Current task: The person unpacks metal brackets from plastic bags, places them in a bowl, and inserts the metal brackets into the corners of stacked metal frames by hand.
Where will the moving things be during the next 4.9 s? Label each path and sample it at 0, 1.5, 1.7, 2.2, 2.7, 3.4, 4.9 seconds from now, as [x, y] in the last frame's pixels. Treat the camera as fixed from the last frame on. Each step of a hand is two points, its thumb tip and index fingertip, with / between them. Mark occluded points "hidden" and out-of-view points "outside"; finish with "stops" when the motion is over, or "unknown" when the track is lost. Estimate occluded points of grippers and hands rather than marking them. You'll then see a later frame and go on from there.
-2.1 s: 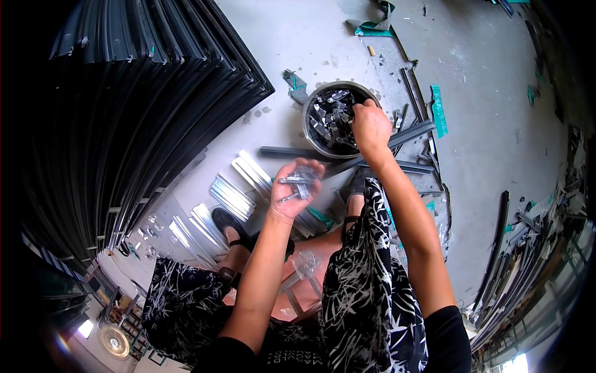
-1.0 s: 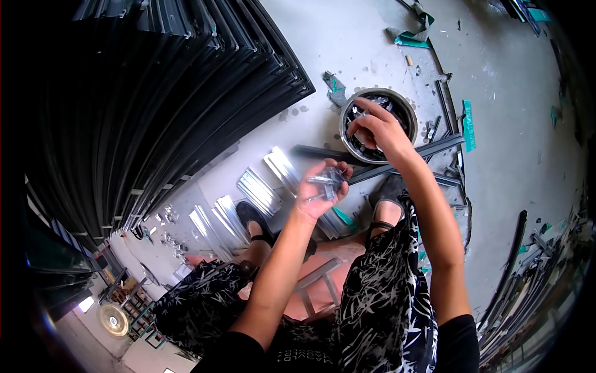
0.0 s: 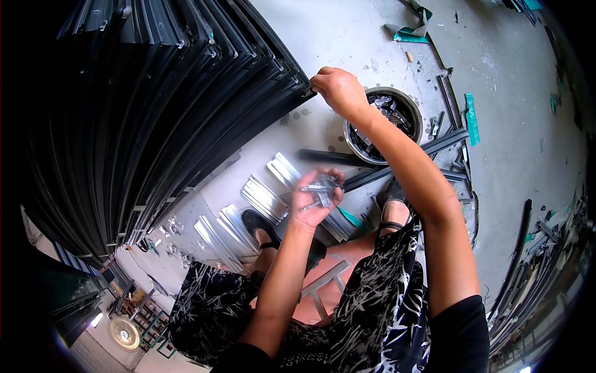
handful of metal brackets: [321, 190] [316, 171] [323, 172] [320, 171] [319, 176] [325, 174] [329, 168]
metal corner bracket: hidden [331, 140] [338, 145] [340, 124] [303, 76] [297, 81] [298, 80]
left hand: [314, 171]/[320, 172] [315, 144]/[328, 138] [322, 148]/[334, 145] [316, 148]/[326, 145] [315, 156]/[323, 155] [318, 154]/[326, 153] [317, 148]/[325, 148]
right hand: [317, 88]/[316, 85] [334, 147]/[337, 140] [343, 152]/[344, 141] [343, 131]/[348, 128] [318, 80]/[315, 79] [302, 82]/[303, 78] [291, 60]/[288, 52]

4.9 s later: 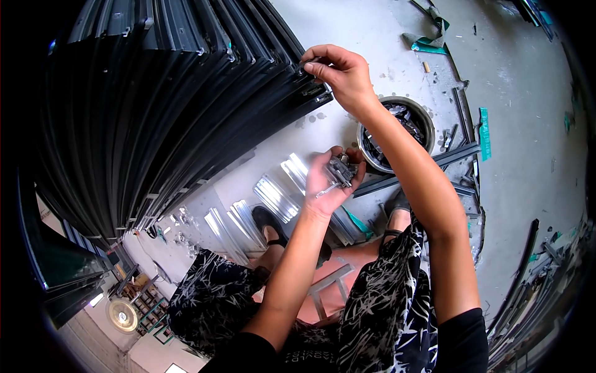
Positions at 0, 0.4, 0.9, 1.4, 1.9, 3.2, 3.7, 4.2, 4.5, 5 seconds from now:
handful of metal brackets: [339, 173] [339, 172] [338, 173] [326, 150] [334, 152] [319, 154] [319, 155] [321, 153] [313, 160] [315, 162]
metal corner bracket: [308, 64] [307, 68] [297, 72] stops
metal corner bracket: hidden hidden hidden [329, 139] [334, 99] [272, 61] stops
metal corner bracket: hidden hidden hidden hidden hidden hidden [325, 139] [279, 73] [253, 36] [242, 43]
left hand: [330, 153]/[337, 153] [328, 153]/[335, 153] [327, 154]/[334, 153] [317, 130]/[332, 116] [318, 136]/[328, 125] [302, 134]/[313, 121] [305, 131]/[320, 110] [303, 133]/[312, 114] [298, 142]/[301, 125] [303, 145]/[306, 128]
right hand: [308, 67]/[305, 58] [311, 69]/[308, 60] [302, 78]/[301, 61] [343, 163]/[336, 146] [336, 110]/[337, 98] [341, 134]/[335, 116] [340, 162]/[332, 142] [304, 88]/[285, 74] [260, 40]/[253, 33] [242, 53]/[236, 41]

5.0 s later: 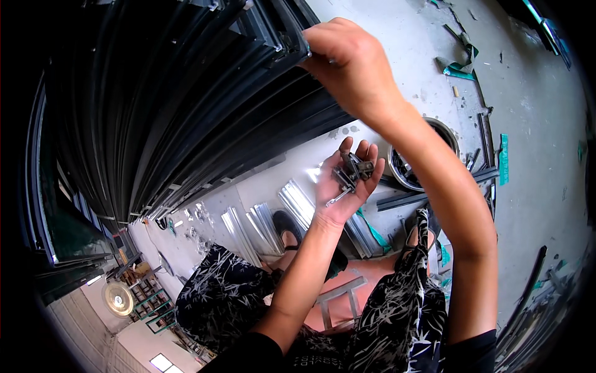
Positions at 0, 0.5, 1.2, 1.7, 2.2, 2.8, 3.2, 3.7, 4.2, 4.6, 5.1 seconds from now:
handful of metal brackets: [352, 172] [349, 167] [363, 179] [358, 179] [340, 187] [343, 185] [334, 172] [345, 178] [337, 171] [326, 183] [327, 184]
metal corner bracket: hidden [351, 148] [368, 154] [370, 150] [299, 36] [286, 41] [277, 50] stops
metal corner bracket: hidden hidden hidden hidden hidden hidden hidden [354, 141] [346, 145] [270, 4] [219, 5]
left hand: [341, 154]/[347, 138] [335, 137]/[351, 115] [356, 146]/[378, 145] [355, 141]/[365, 143] [329, 143]/[344, 139] [336, 148]/[350, 144] [315, 138]/[334, 117] [329, 136]/[358, 123] [332, 138]/[347, 150] [303, 140]/[339, 145] [310, 151]/[340, 150]
right hand: [304, 57]/[302, 44] [374, 161]/[366, 141] [390, 160]/[382, 146] [376, 159]/[377, 140] [327, 45]/[321, 22] [304, 40]/[299, 21] [366, 152]/[360, 132] [371, 157]/[367, 135] [368, 179]/[354, 155] [317, 3]/outside outside

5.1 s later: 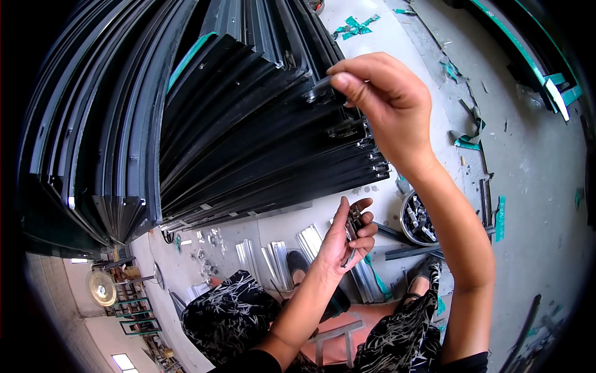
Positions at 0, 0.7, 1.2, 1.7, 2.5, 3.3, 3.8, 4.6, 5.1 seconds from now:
handful of metal brackets: [353, 227] [362, 228] [357, 234] [335, 250] [244, 267] [231, 306] [241, 305] [220, 299] [216, 294]
metal corner bracket: hidden [370, 202] [347, 85] [295, 55] hidden hidden hidden hidden hidden
metal corner bracket: hidden hidden hidden hidden hidden [211, 274] [176, 169] [176, 169] [187, 152]
left hand: [344, 200]/[366, 202] [352, 191]/[367, 182] [352, 207]/[363, 198] [336, 225]/[347, 220] [232, 242]/[246, 225] [209, 274]/[211, 267] [223, 274]/[231, 281] [201, 269]/[204, 272] [198, 264]/[203, 267]
right hand: [337, 82]/[337, 73] [382, 215]/[384, 198] [380, 100]/[379, 87] [316, 51]/[316, 41] [266, 133]/[230, 56] [217, 290]/[214, 263] [187, 172]/[182, 136] [185, 171]/[189, 139] [206, 145]/[208, 131]

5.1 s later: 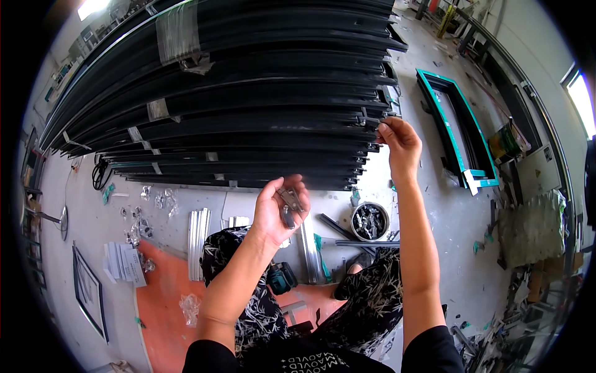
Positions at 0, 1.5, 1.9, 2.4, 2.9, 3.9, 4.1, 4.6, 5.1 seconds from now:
handful of metal brackets: [289, 205] [297, 201] [291, 208] [281, 207] [279, 206] [290, 225] [290, 227] [283, 207] [283, 206]
metal corner bracket: hidden [303, 184] [394, 96] [389, 95] [386, 96] [381, 95] stops
metal corner bracket: hidden hidden hidden hidden hidden [302, 178] [327, 157] [396, 68] [393, 71]
left hand: [284, 178]/[298, 178] [288, 177]/[304, 164] [289, 183]/[301, 179] [279, 180]/[291, 176] [277, 179]/[289, 176] [295, 176]/[309, 202] [292, 176]/[315, 189] [277, 186]/[290, 186] [273, 185]/[286, 185]
right hand: [382, 125]/[382, 122] [320, 192]/[317, 179] [408, 102]/[407, 98] [402, 97]/[400, 92] [397, 97]/[395, 93] [316, 197]/[309, 175] [337, 171]/[331, 136] [400, 71]/[404, 61] [398, 74]/[399, 63]

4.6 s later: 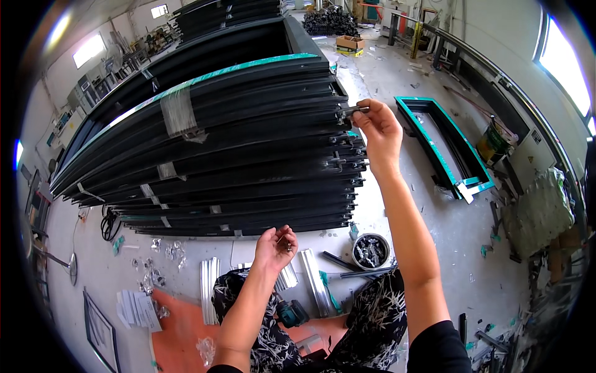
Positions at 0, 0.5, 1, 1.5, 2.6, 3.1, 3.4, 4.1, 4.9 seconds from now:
handful of metal brackets: [283, 245] [283, 245] [282, 244] [268, 250] [247, 256] [235, 255] [243, 252] hidden hidden
metal corner bracket: hidden hidden hidden hidden hidden hidden hidden [354, 100] [349, 83]
left hand: [276, 228]/[287, 227] [272, 227]/[283, 226] [272, 225]/[282, 223] [256, 231]/[265, 229] [234, 235]/[240, 233] [224, 237]/[229, 237] [227, 234]/[237, 232] [241, 230]/[260, 226] [251, 227]/[264, 225]
right hand: [357, 114]/[359, 103] [356, 116]/[356, 106] [322, 138]/[319, 122] [265, 146]/[257, 136] [234, 162]/[217, 143] [308, 152]/[291, 130] [262, 240]/[249, 219] [355, 110]/[349, 99] [360, 87]/[357, 79]

